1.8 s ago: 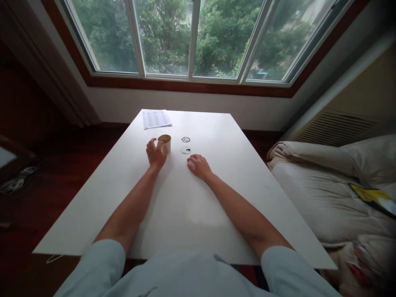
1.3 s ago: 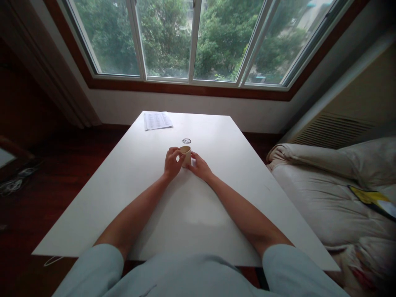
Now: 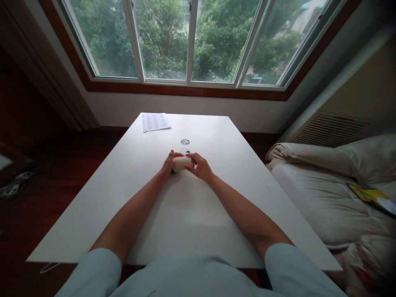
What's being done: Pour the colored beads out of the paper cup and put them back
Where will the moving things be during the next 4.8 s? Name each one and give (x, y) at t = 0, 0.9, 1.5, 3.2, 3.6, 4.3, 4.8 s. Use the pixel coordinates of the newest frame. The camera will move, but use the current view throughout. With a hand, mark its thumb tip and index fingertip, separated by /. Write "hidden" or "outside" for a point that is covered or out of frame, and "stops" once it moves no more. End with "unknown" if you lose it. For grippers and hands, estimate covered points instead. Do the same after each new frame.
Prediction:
brown paper cup: (181, 164) (183, 168) (191, 167) (184, 155) (186, 153) stops
pile of colored beads: hidden (175, 177) (180, 177) (181, 174) (181, 174) (181, 174) (186, 173)
left hand: (173, 149)/(182, 157) (174, 151)/(184, 161) (183, 160)/(187, 163) (180, 151)/(181, 150) (181, 160)/(180, 152) (181, 164)/(182, 162) (189, 175)/(191, 169)
right hand: (183, 167)/(184, 156) (185, 169)/(186, 159) (194, 162)/(194, 159) (187, 164)/(187, 162) (188, 164)/(185, 164) (191, 161)/(188, 163) (197, 155)/(194, 157)

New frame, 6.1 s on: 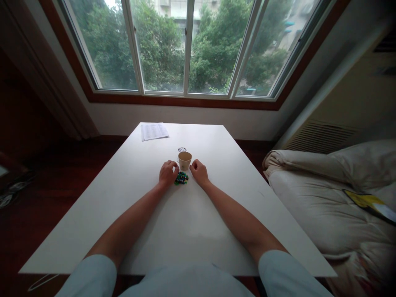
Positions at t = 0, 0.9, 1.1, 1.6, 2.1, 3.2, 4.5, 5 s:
left hand: (177, 168)/(179, 169) (184, 174)/(185, 172) (185, 177)/(186, 173) (185, 178)/(186, 173) (176, 169)/(181, 169) stops
right hand: (191, 167)/(193, 168) (190, 166)/(192, 161) (191, 166)/(193, 165) (187, 171)/(191, 175) (185, 173)/(186, 173) (185, 174)/(184, 173) (184, 175)/(184, 173) (187, 176)/(185, 176)

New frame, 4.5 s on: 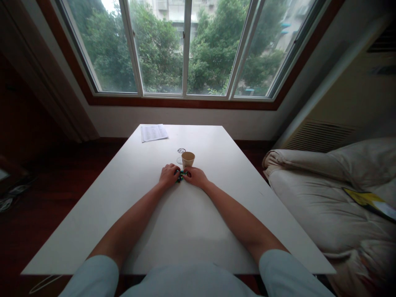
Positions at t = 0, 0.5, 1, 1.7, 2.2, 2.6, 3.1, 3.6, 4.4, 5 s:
left hand: (179, 172)/(180, 172) (179, 172)/(180, 172) (179, 172)/(180, 172) (179, 172)/(180, 171) (179, 172)/(181, 172) (182, 173)/(184, 173) (185, 178)/(187, 175) (182, 176)/(184, 173) (180, 175)/(183, 174) (181, 175)/(183, 176)
right hand: (184, 176)/(184, 174) (187, 177)/(185, 176) (187, 174)/(184, 175) (190, 165)/(188, 167) (194, 163)/(190, 163) (194, 162)/(193, 156) (191, 164)/(191, 155) (191, 164)/(188, 162) (188, 168)/(187, 170) (188, 168)/(187, 170)

